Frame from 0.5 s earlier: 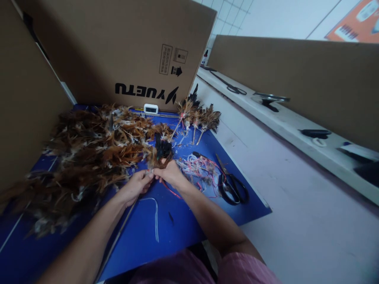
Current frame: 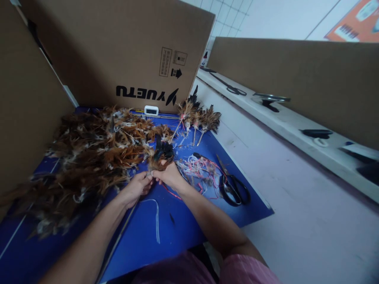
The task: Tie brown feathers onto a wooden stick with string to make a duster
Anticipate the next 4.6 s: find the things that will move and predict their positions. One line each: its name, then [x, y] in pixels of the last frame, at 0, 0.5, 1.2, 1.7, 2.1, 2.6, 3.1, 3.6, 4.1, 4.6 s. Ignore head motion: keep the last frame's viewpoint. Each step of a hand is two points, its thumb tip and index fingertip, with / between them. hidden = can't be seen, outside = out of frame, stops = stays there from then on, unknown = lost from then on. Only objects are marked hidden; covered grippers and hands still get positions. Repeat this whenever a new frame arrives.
wooden stick with feather head: [150, 174] [148, 172] [145, 175] [146, 175] [147, 175] [146, 175] [144, 182] [147, 175] [147, 174] [149, 176]
pale brown feather tuft: hidden hidden [112, 117] [112, 118] [121, 119] [122, 119] hidden hidden hidden hidden
brown feather tuft: hidden hidden hidden hidden hidden hidden [105, 141] [114, 131] [144, 144] [154, 164]
right hand: [152, 173]/[154, 171] [154, 164]/[156, 164] [116, 129]/[113, 131] [113, 120]/[120, 124] [124, 123]/[129, 126] [126, 126]/[123, 120] [100, 140]/[99, 139] [108, 124]/[115, 123] [142, 144]/[147, 146] [154, 173]/[160, 168]

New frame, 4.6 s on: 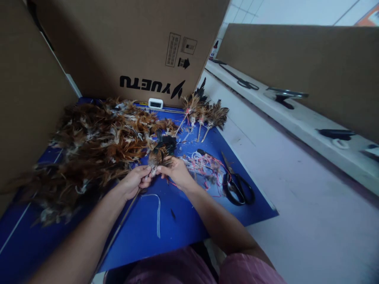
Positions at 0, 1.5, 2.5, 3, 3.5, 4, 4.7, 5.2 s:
wooden stick with feather head: [152, 171] [148, 166] [155, 165] [157, 161] [161, 164] [161, 165] [159, 167] [155, 172]
red string: [172, 183] [157, 171] [163, 169] [165, 165] [168, 165] [168, 168] [163, 171] [168, 175]
brown feather tuft: [157, 159] [150, 155] hidden hidden hidden hidden hidden hidden
left hand: [156, 169]/[155, 173] [152, 167]/[150, 171] [157, 168]/[157, 171] [160, 168]/[162, 165] [165, 163]/[161, 163] [166, 165]/[165, 171] [164, 166]/[157, 177] [160, 167]/[158, 178]
right hand: [156, 168]/[162, 163] [155, 170]/[156, 171] [161, 167]/[161, 172] [162, 165]/[165, 173] [164, 164]/[163, 169] [164, 164]/[163, 170] [161, 170]/[164, 174] [152, 166]/[150, 168]

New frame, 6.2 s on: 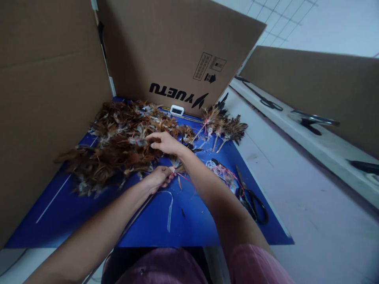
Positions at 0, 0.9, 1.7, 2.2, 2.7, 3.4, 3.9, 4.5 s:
wooden stick with feather head: [174, 170] [174, 171] [175, 171] [175, 171] [174, 171] [174, 168] [177, 170] [181, 169]
small brown feather: hidden [138, 154] [179, 165] [179, 166] [176, 162] hidden hidden hidden
left hand: [178, 167]/[176, 175] [175, 168]/[176, 174] [181, 169]/[175, 176] [179, 170]/[176, 176] [178, 171]/[174, 176] [177, 168]/[172, 173] [183, 169]/[174, 178] [183, 173]/[182, 176]
right hand: [154, 146]/[145, 142] [142, 156]/[139, 155] [182, 170]/[176, 171] [181, 170]/[176, 172] [178, 170]/[177, 164] [184, 177]/[178, 175] [180, 172]/[176, 174] [186, 174]/[187, 183]

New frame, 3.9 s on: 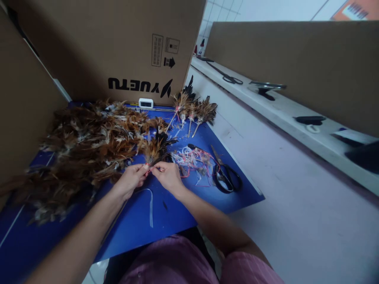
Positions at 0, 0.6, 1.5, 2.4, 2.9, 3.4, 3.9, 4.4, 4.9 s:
wooden stick with feather head: [147, 167] [153, 165] [157, 164] [154, 168] [150, 168] [148, 168] [146, 168] stops
red string: [152, 171] [158, 168] [162, 169] [158, 170] [153, 171] [156, 176] [161, 182] stops
reddish brown feather tuft: hidden hidden hidden hidden hidden [108, 164] [104, 148] [137, 133] [116, 118]
left hand: [153, 165]/[147, 175] [155, 168]/[156, 171] [160, 172]/[160, 163] [160, 167]/[154, 177] [154, 166]/[150, 175] unknown
right hand: [153, 168]/[151, 170] [158, 168]/[160, 177] [161, 164]/[165, 173] [158, 166]/[166, 177] [157, 171]/[156, 176] [113, 167]/[111, 171] [107, 149]/[112, 148] [130, 136]/[133, 134] [113, 129]/[119, 134]

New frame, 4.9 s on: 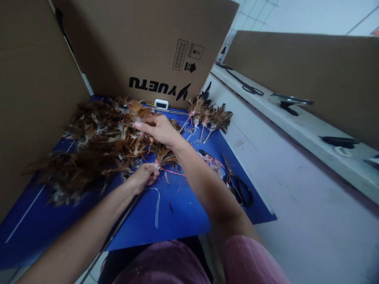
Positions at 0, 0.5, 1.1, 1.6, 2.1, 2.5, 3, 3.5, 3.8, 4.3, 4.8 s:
reddish brown feather tuft: [139, 115] [173, 134] [166, 159] [167, 159] [167, 160] [167, 158] hidden hidden hidden hidden hidden
small brown feather: hidden hidden hidden hidden hidden hidden [137, 151] [133, 149] [154, 163] [159, 168] [159, 168]
left hand: [162, 165]/[157, 170] [162, 164]/[156, 169] [165, 164]/[158, 174] [165, 164]/[161, 172] [165, 165]/[161, 174] [165, 165]/[160, 172] [166, 169]/[160, 175] [165, 167]/[159, 175] [165, 167]/[160, 174] [169, 170]/[162, 177] [168, 172]/[162, 176]
right hand: [135, 125]/[139, 131] [167, 144]/[164, 144] [161, 168]/[164, 169] [160, 167]/[164, 168] [160, 167]/[162, 167] [163, 164]/[166, 165] [141, 159]/[141, 163] [138, 153]/[137, 155] [160, 163]/[157, 167] [165, 166]/[164, 171] [162, 167]/[162, 169]

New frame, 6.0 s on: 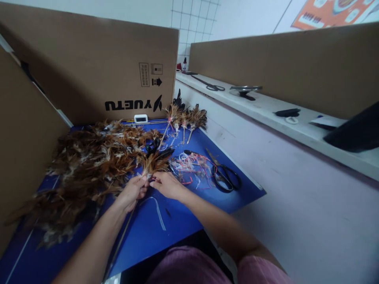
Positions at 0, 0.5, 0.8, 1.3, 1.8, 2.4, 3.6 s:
wooden stick with feather head: [146, 175] [146, 175] [148, 174] [152, 174] [152, 173] [153, 174] [155, 174]
red string: [153, 181] [152, 178] [156, 175] [161, 173] stops
left hand: [152, 176]/[148, 183] [152, 176]/[148, 183] [148, 177]/[150, 178] [151, 180]/[151, 179] [153, 177]/[154, 177] [153, 177]/[152, 172] [160, 172]/[161, 178]
right hand: [152, 183]/[152, 183] [150, 176]/[152, 180] [153, 175]/[155, 183] [154, 174]/[154, 177] [155, 174]/[156, 178] [156, 173]/[156, 179] [157, 171]/[156, 179]

